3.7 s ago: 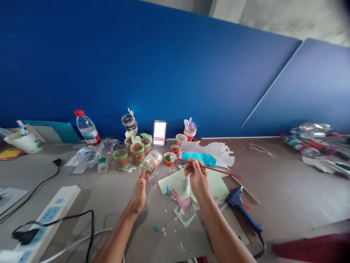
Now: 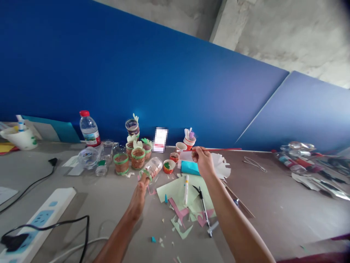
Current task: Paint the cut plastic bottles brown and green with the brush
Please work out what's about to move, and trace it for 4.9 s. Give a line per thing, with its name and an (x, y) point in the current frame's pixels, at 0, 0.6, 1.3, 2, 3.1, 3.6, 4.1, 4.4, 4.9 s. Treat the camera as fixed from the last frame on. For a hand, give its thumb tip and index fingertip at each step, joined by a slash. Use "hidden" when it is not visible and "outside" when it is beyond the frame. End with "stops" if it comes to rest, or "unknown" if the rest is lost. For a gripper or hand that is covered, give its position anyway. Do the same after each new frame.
long red paintbrush: (212, 150) (200, 175) (209, 195) (204, 191) (201, 180) (197, 176) (195, 175) (191, 176) (199, 174)
left hand: (140, 181)/(147, 171) (139, 183)/(146, 170) (142, 185)/(144, 174) (146, 187)/(146, 172) (151, 189)/(153, 171) (148, 187)/(154, 170) unknown
right hand: (196, 146)/(192, 150) (187, 166)/(181, 170) (180, 176)/(174, 178) (181, 176)/(175, 179) (186, 171)/(180, 174) (186, 170)/(180, 173) (187, 168)/(182, 172) (184, 170)/(178, 173) (186, 168)/(181, 172)

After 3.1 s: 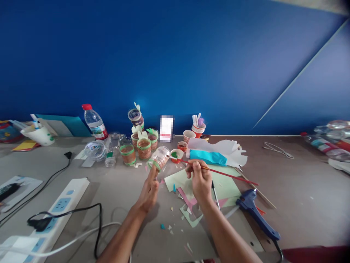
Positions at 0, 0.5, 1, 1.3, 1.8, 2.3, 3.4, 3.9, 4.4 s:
long red paintbrush: (211, 170) (206, 166) (204, 165) (200, 165) (208, 164) (205, 164) (209, 164) (202, 166) (199, 166)

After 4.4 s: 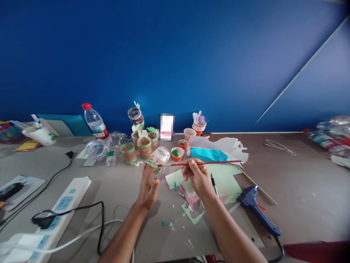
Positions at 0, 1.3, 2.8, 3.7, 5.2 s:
cut clear plastic bottle with green rim: (159, 159) (154, 157) (148, 157) (151, 156) hidden
long red paintbrush: (200, 164) (181, 156) (182, 155) (201, 154) (201, 158)
left hand: (158, 180)/(165, 164) (144, 176)/(154, 161) stops
right hand: (192, 158)/(186, 162) (170, 158)/(165, 156) (173, 152)/(173, 158) (198, 145)/(185, 153) (190, 153)/(187, 157)

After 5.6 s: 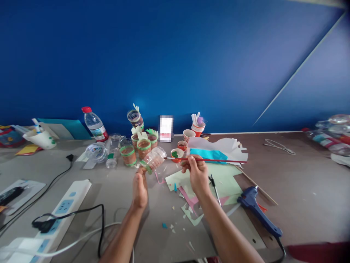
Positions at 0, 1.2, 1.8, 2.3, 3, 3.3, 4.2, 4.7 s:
cut clear plastic bottle with green rim: hidden hidden (157, 160) (157, 160) (158, 161) (158, 161) (164, 167) (167, 169)
long red paintbrush: (205, 160) (202, 160) (201, 161) (200, 162) (205, 160) (214, 163) (202, 173) (201, 171)
right hand: (190, 155)/(188, 159) (189, 156)/(187, 160) (186, 157)/(184, 161) (187, 158)/(184, 161) (191, 155)/(188, 159) (198, 153)/(195, 151) (181, 161)/(180, 157) (181, 161)/(180, 159)

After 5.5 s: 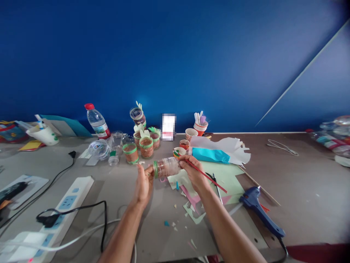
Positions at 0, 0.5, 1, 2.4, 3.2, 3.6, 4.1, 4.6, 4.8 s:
cut clear plastic bottle with green rim: (167, 167) (167, 167) (171, 168) (168, 169) (163, 165) stops
long red paintbrush: (201, 172) (200, 171) (202, 171) (201, 175) (212, 170) (203, 158) (204, 159) (212, 160) (204, 160)
right hand: (180, 162)/(179, 159) (181, 161)/(181, 158) (183, 160)/(183, 158) (179, 162)/(182, 159) (193, 160)/(184, 161) (190, 161)/(185, 162) (185, 162)/(181, 164) stops

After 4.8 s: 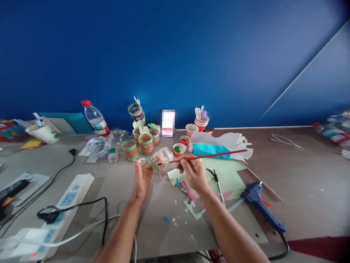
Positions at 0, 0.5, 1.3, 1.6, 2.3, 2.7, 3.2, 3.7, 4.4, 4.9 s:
cut clear plastic bottle with green rim: (161, 160) (160, 159) (158, 159) (158, 158) (156, 159) (157, 160) (157, 160) (153, 160) (151, 158) (150, 158)
long red paintbrush: (205, 156) (211, 155) (216, 172) (211, 169) (217, 167) (201, 177) (178, 138) (174, 126) (170, 124) (174, 131)
left hand: (137, 158)/(158, 160) (136, 158)/(158, 159) (128, 159)/(152, 156) (127, 160)/(150, 155) (128, 160)/(150, 158) (131, 156)/(152, 157) (135, 158)/(156, 159) (134, 159)/(150, 158) (135, 161)/(148, 158) (132, 160)/(150, 158)
right hand: (185, 157)/(182, 160) (188, 155)/(186, 156) (184, 163)/(179, 164) (184, 164)/(178, 165) (191, 157)/(186, 157) (187, 156)/(181, 152) (175, 133)/(173, 129) (170, 124)/(169, 120) (168, 124)/(166, 119) (172, 126)/(171, 126)

